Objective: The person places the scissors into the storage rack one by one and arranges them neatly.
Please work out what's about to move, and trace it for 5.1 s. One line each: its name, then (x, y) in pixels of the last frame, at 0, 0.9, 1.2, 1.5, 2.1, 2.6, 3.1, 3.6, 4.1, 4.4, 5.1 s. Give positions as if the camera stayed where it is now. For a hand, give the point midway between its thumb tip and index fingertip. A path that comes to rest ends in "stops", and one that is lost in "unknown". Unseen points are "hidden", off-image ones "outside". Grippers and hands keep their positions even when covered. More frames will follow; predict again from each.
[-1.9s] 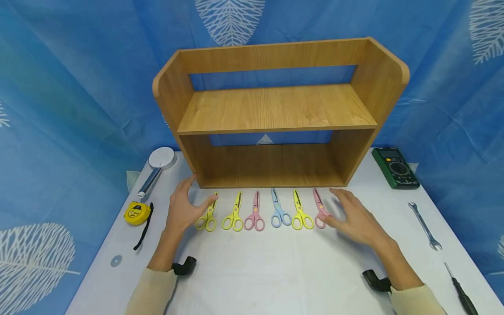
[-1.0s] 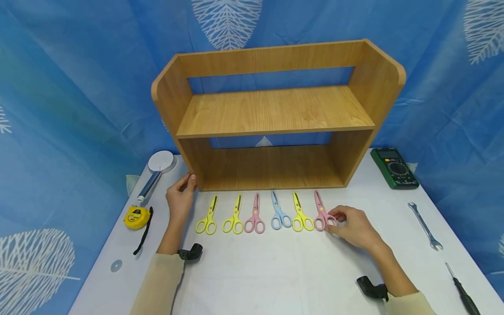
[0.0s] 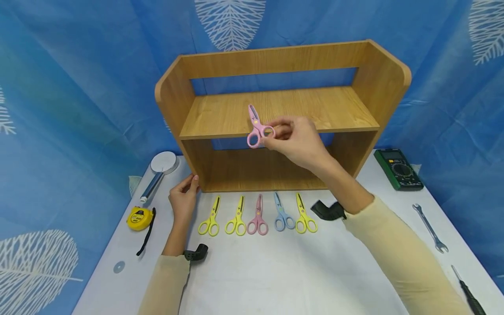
pink scissors: (258, 128) (202, 119) stops
yellow scissors: (303, 215) (303, 215) (303, 215) (303, 215) (303, 215) (303, 215) (304, 215) (304, 211) (280, 143) (251, 115) (228, 116)
right hand: (265, 135) (205, 126) (212, 119) (249, 127) (308, 193) (310, 220) (311, 228) (313, 219) (289, 152) (257, 119) (231, 121)

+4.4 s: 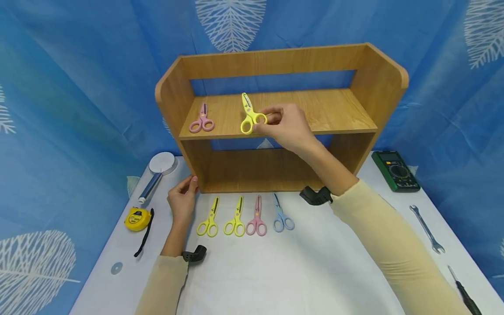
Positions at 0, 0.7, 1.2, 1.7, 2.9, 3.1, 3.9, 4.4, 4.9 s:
yellow scissors: (251, 116) (228, 117) stops
light blue scissors: (281, 214) (281, 214) (281, 214) (281, 214) (281, 214) (281, 214) (291, 193) (278, 121) (259, 110)
right hand: (257, 120) (231, 122) (244, 114) (293, 150) (290, 226) (290, 225) (302, 200) (289, 127) (266, 112)

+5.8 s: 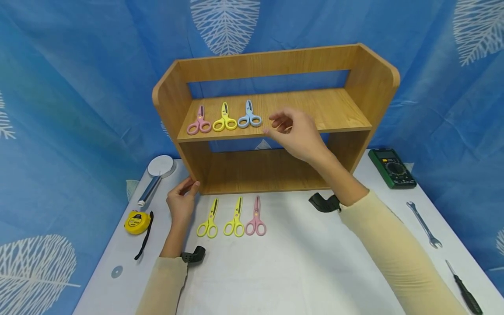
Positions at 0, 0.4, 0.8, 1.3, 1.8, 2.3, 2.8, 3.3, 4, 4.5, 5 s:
pink scissors: (256, 218) (256, 218) (256, 218) (256, 218) (256, 219) (265, 214) (285, 152) (285, 111) (277, 114) stops
right hand: (269, 126) (283, 172) (273, 208) (263, 226) (261, 230) (270, 221) (293, 162) (291, 113) (284, 116) (290, 140) (259, 203)

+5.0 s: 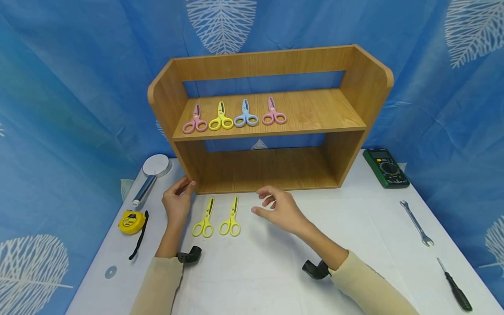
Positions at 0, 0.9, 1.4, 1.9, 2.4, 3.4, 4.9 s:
yellow scissors: (232, 219) (232, 219) (240, 217) (264, 191) (307, 119) (304, 111) (304, 111)
right hand: (255, 202) (234, 231) (246, 220) (274, 197) (317, 124) (316, 113) (207, 231)

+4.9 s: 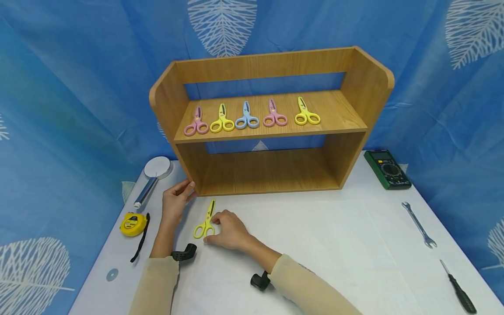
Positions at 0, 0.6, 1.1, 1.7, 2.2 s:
yellow scissors: (207, 222) (213, 219) (239, 208) (323, 116) (332, 109)
right hand: (208, 233) (216, 228) (246, 212) (333, 121) (343, 106)

